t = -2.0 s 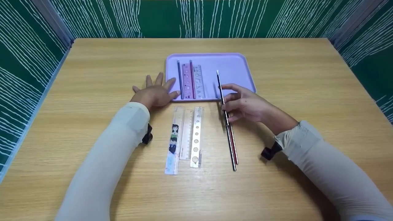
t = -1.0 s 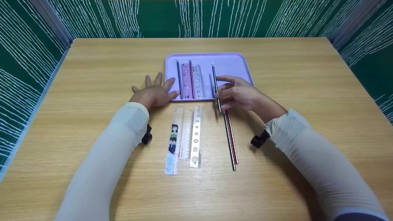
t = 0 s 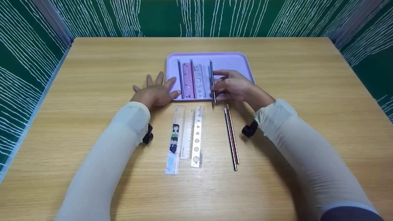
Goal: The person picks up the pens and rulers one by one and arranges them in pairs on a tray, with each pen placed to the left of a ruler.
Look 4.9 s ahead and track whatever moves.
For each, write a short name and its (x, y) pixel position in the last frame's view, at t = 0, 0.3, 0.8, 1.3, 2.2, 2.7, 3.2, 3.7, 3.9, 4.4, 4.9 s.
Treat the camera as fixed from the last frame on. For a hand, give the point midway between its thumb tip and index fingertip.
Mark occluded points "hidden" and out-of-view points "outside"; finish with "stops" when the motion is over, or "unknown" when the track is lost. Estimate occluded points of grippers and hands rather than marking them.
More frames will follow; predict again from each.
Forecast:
dark blue pencil: (213, 81) (212, 79) (211, 76) (209, 76) (207, 78) stops
right hand: (220, 79) (219, 76) (219, 73) (216, 76) (214, 77) (215, 79) (218, 79) (217, 89) (216, 94) (213, 101) (210, 108)

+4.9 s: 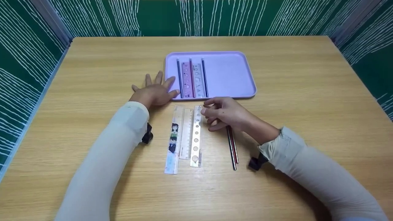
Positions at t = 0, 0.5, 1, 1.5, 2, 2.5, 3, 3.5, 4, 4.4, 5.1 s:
clear ruler with circle cutouts: (196, 136) (196, 136) (197, 136) (198, 136) (200, 132) (201, 129) (205, 127) (207, 122) (211, 112) (216, 102) (219, 90)
right hand: (210, 107) (209, 114) (209, 117) (212, 117) (212, 112) (211, 110) (214, 108) (215, 112) (217, 103) (223, 94) (227, 82)

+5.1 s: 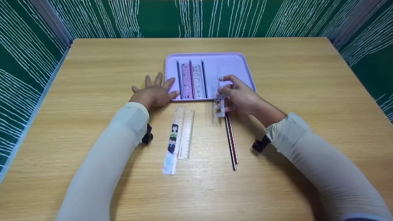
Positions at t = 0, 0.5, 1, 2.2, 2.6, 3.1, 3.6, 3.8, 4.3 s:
clear ruler with circle cutouts: (219, 91) (220, 85) (219, 80) (217, 76) (215, 76) (212, 78) stops
right hand: (227, 83) (228, 77) (227, 73) (225, 68) (224, 70) (222, 73) stops

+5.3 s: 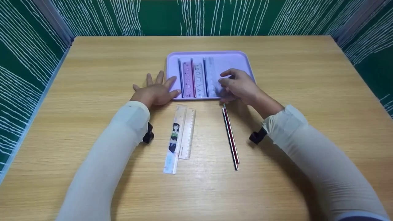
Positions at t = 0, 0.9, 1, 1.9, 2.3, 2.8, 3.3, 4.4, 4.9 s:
red pencil: (231, 133) (231, 133) (231, 133) (231, 133) (231, 134) (232, 134) (233, 133) (239, 129) (238, 124)
right hand: (227, 77) (234, 94) (235, 96) (234, 113) (235, 118) (235, 119) (238, 118) (240, 119) (240, 111)

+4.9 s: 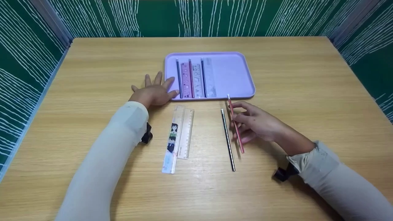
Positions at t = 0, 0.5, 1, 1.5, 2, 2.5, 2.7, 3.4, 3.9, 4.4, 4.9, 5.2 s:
red pencil: (236, 123) (234, 121) (232, 111) (230, 104) (229, 99) (228, 91) (227, 88) (225, 78) (223, 76) (219, 73) (218, 75) (215, 78)
right hand: (238, 111) (238, 117) (237, 107) (235, 100) (235, 94) (233, 87) (232, 84) (231, 73) (229, 71) (226, 69) (225, 73) (223, 78)

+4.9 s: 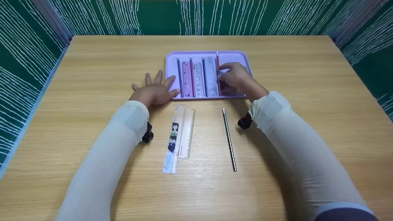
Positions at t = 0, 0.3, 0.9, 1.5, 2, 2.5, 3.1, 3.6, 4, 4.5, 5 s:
right hand: (227, 72) (225, 77) (226, 77) (228, 78) (227, 78) (227, 78) (221, 81) (210, 96) (202, 105) (196, 111) (196, 119)

